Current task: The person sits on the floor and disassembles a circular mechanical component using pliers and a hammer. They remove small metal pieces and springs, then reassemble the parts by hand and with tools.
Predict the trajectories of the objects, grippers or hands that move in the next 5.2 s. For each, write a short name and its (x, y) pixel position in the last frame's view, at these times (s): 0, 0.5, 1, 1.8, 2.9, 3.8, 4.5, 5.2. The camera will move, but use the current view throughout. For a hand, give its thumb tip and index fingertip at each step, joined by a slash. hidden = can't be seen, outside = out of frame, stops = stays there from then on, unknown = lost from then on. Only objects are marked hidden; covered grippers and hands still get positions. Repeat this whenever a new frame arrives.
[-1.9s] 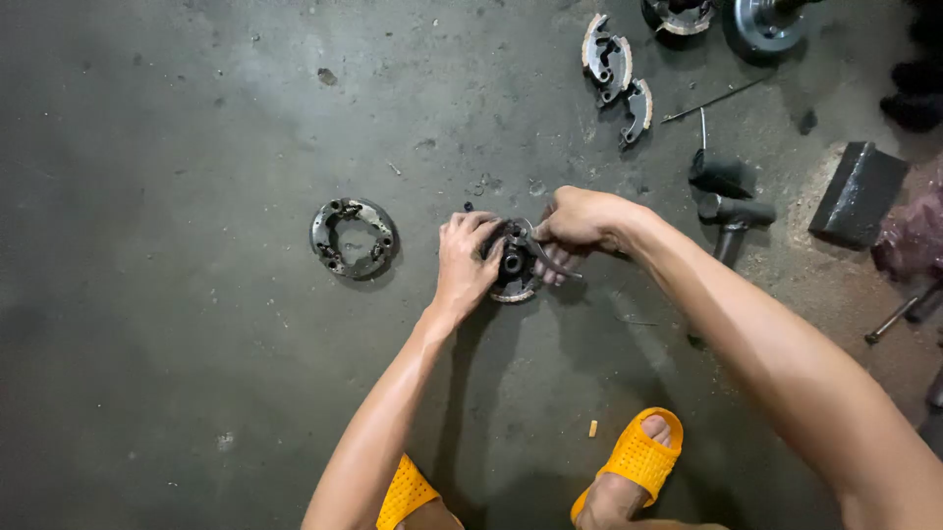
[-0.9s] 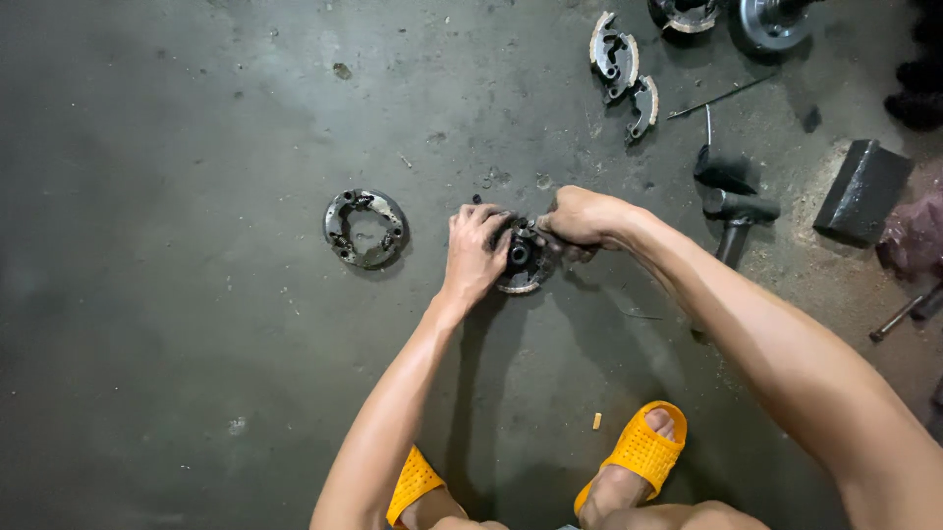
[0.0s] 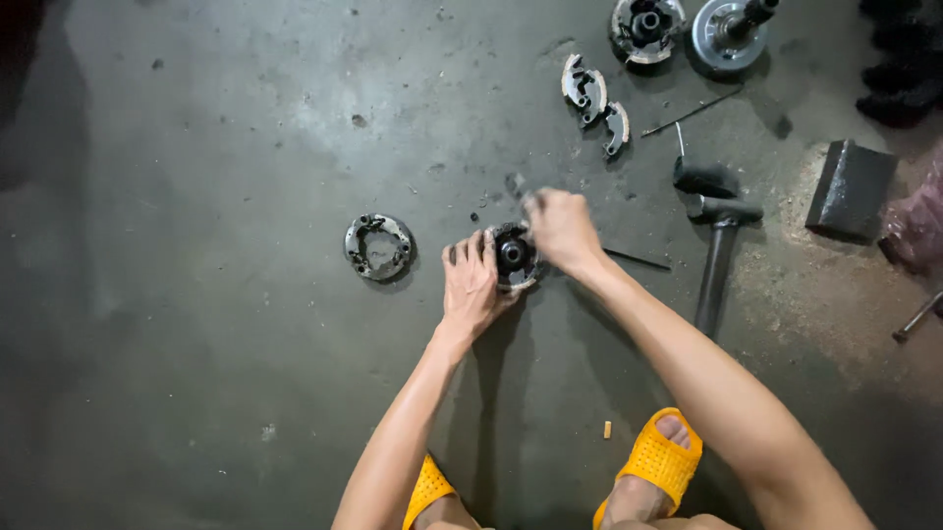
metal pliers: (522, 194) (567, 184) (501, 218) (498, 229) (549, 206) (540, 207) (532, 242) (530, 235)
round clutch assembly with hub: (511, 255) (502, 238) stops
left hand: (517, 291)/(487, 233) (464, 194)/(472, 193) (469, 211)/(467, 204) (487, 219)/(485, 219) (484, 274)/(472, 278) (499, 209)/(490, 214) (499, 223)/(501, 217) (496, 234)/(501, 219)
right hand: (528, 201)/(531, 212) (556, 203)/(547, 213) (507, 229)/(513, 261) (507, 239)/(512, 273) (547, 222)/(553, 235) (538, 223)/(537, 241) (533, 228)/(533, 242) (528, 218)/(532, 239)

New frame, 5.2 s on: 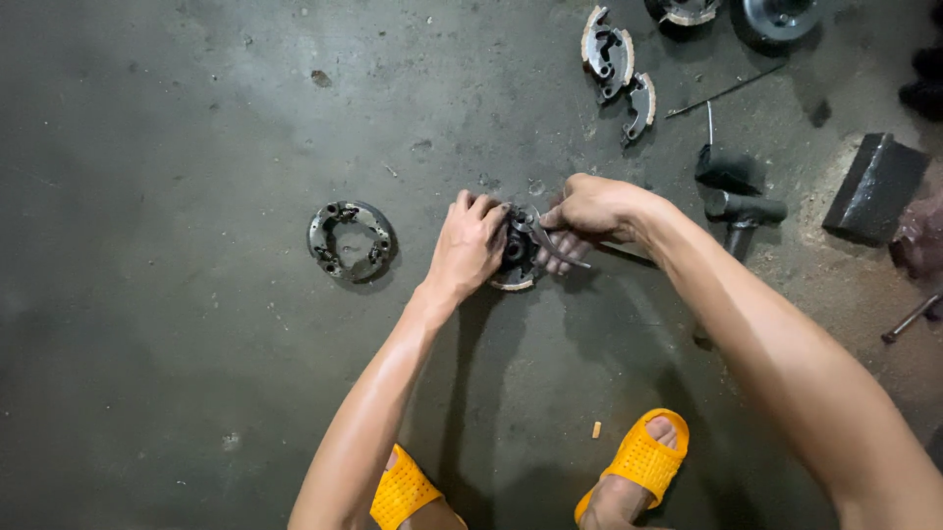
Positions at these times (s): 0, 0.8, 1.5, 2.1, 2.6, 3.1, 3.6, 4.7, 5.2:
metal pliers: (548, 244) (545, 236) (513, 202) (621, 185) stops
round clutch assembly with hub: (513, 250) (511, 247) (511, 244) (514, 240) (524, 241) (522, 239) (514, 235) (515, 229) (513, 216)
ring of linked clutch shoes: (351, 241) (351, 241) (351, 241) (351, 241) (351, 241) (351, 241) (351, 241) (351, 241) (364, 227)
left hand: (503, 230)/(509, 212) (505, 226)/(511, 209) (517, 283)/(482, 216) (458, 197)/(466, 186) (494, 232)/(497, 236) (506, 228)/(512, 224) (513, 277)/(487, 200) (466, 256)/(508, 178) (350, 220)/(323, 216)
right hand: (544, 218)/(547, 242) (543, 220)/(558, 242) (528, 203)/(536, 218) (571, 221)/(590, 200) (572, 218)/(573, 199) (542, 219)/(544, 206) (534, 221)/(542, 215) (555, 235)/(550, 226) (544, 230)/(542, 220)

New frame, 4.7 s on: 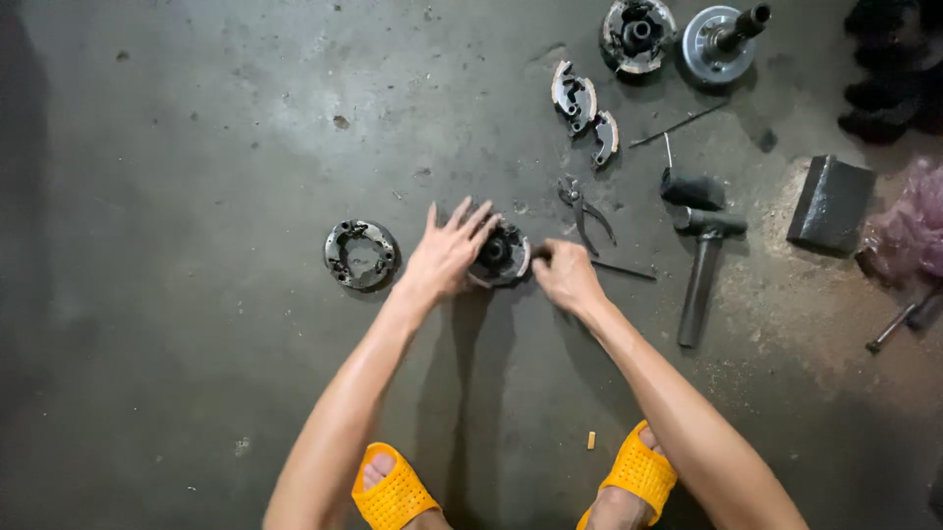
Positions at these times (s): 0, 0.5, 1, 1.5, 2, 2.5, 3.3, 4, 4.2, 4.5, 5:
round clutch assembly with hub: (498, 253) (494, 228) (490, 220) stops
ring of linked clutch shoes: (359, 255) (372, 252) (381, 276) (354, 281) (343, 293) (343, 319) (395, 342) (398, 322) (395, 294) (397, 320) (400, 299)
left hand: (460, 286)/(494, 215) (361, 254)/(338, 251) (374, 283)/(365, 269) (339, 286)/(343, 264) (346, 289)/(339, 267) (335, 304)/(338, 288) (380, 316)/(383, 309) (390, 314)/(389, 308) (388, 295)/(379, 291) (396, 305)/(390, 295) (391, 288)/(399, 300)
right hand: (537, 263)/(534, 258) (522, 252)/(521, 245) (415, 272)/(424, 252) (402, 269)/(400, 256) (396, 275)/(396, 265) (391, 303)/(391, 295) (432, 321)/(416, 307) (422, 300)/(416, 286) (414, 275)/(418, 252) (426, 307)/(416, 284) (411, 286)/(411, 257)

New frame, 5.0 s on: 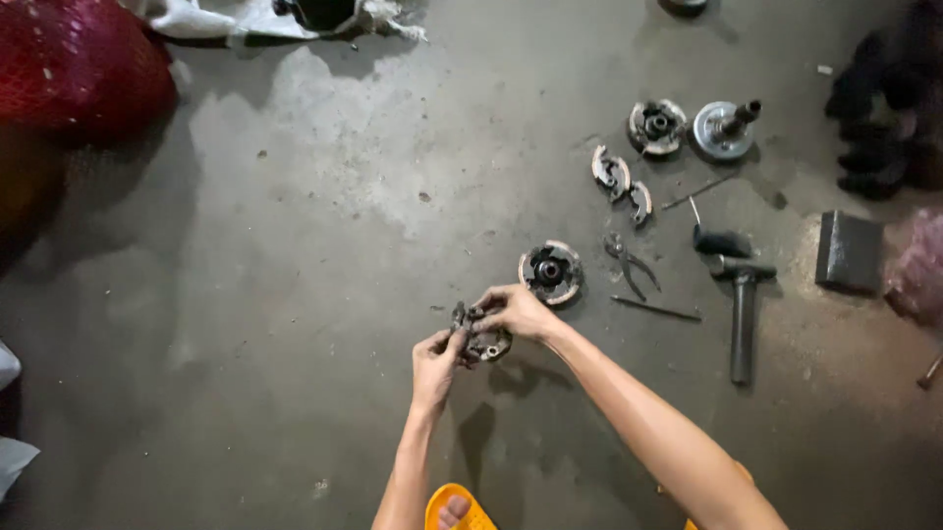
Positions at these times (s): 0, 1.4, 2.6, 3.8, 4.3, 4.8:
ring of linked clutch shoes: (479, 336) (467, 307) (460, 287) (447, 292) stops
thin metal pick: (698, 191) (698, 191) (698, 191) (698, 191) (698, 191) (679, 213)
left hand: (464, 332)/(470, 344) (457, 315)/(460, 301) (445, 291)/(456, 288) (459, 290)/(443, 288) (458, 297)/(446, 298) (449, 304)/(444, 297)
right hand: (477, 334)/(475, 309) (479, 300)/(472, 279) (467, 276)/(476, 273) (475, 289)/(473, 284) (694, 213)/(693, 210) (697, 218)/(698, 210)

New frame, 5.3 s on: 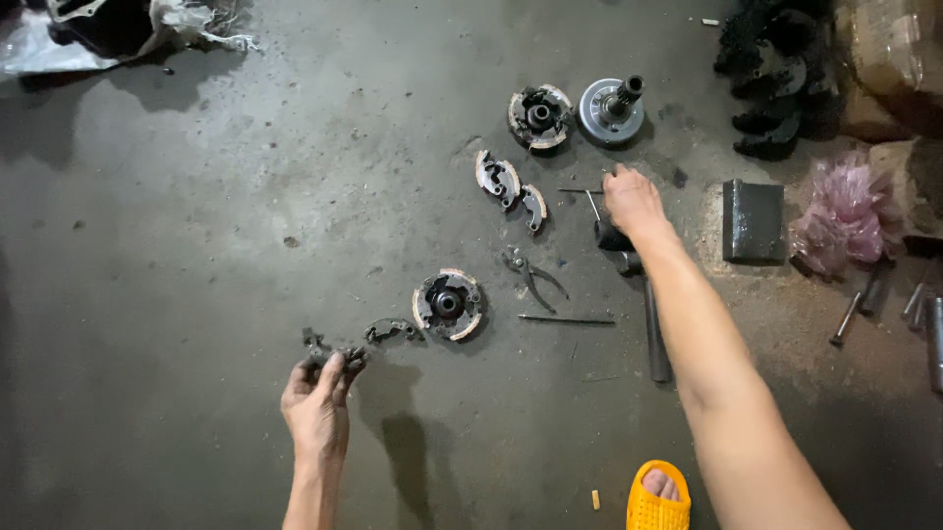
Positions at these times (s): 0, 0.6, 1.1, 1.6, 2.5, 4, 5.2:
ring of linked clutch shoes: (330, 356) (323, 345) (299, 347) (311, 352) (311, 367) hidden hidden
thin metal pick: (592, 190) (406, 232) (335, 373) (334, 370) hidden (457, 360) (440, 349)
dark curved clutch shoe: hidden hidden hidden hidden hidden (369, 400) (356, 375)
left hand: (331, 364)/(328, 356) (355, 325)/(340, 327) (310, 339)/(291, 345) (323, 341)/(310, 346) (317, 366)/(299, 348) (386, 415)/(378, 385) (345, 356)/(353, 352)
right hand: (616, 190)/(613, 183) (406, 238)/(390, 222) (350, 376)/(333, 366) (348, 373)/(321, 354) (393, 304)/(393, 300) (385, 415)/(407, 399) (389, 367)/(404, 360)

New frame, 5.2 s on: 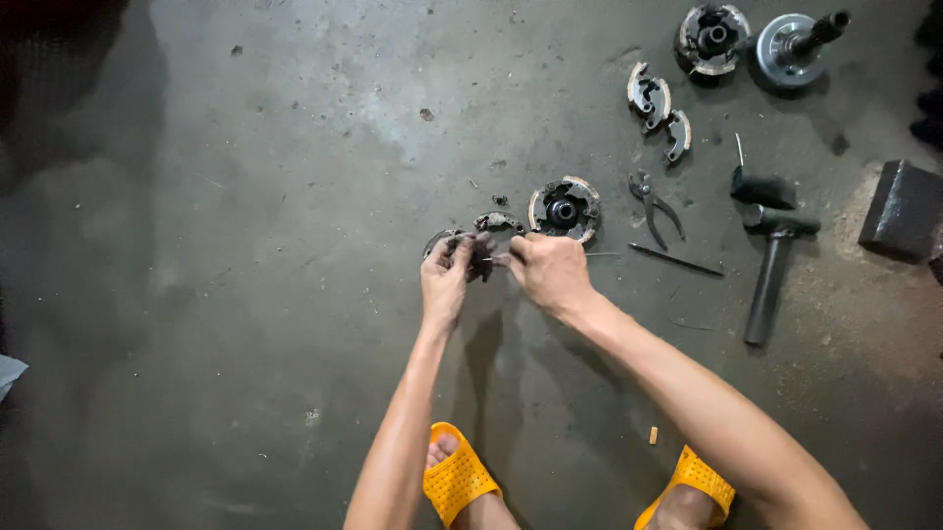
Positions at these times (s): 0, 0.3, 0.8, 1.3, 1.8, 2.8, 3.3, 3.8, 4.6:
thin metal pick: (567, 255) (566, 256) (571, 267) (553, 263) (576, 195) (500, 231) (471, 253) (473, 250) hidden
dark curved clutch shoe: (439, 241) (439, 241) (439, 241) (439, 241) (438, 243) (438, 236) (425, 227) (442, 232) (414, 251)
dark curved clutch shoe: (479, 256) (485, 252) (490, 253) (486, 258) (472, 280) (472, 280) (472, 280) (472, 280) hidden
left hand: (470, 237)/(475, 237) (468, 231)/(481, 241) (466, 237)/(492, 250) (458, 237)/(485, 239) (452, 259)/(435, 238) (451, 228)/(438, 231) (440, 224)/(425, 231) (450, 223)/(452, 238) (484, 228)/(485, 223)
right hand: (504, 261)/(520, 259) (500, 263)/(518, 261) (495, 265)/(522, 270) (492, 262)/(524, 266) (532, 192)/(534, 200) (498, 241)/(491, 237) (481, 265)/(475, 264) (486, 264)/(467, 228) (528, 211)/(528, 203)

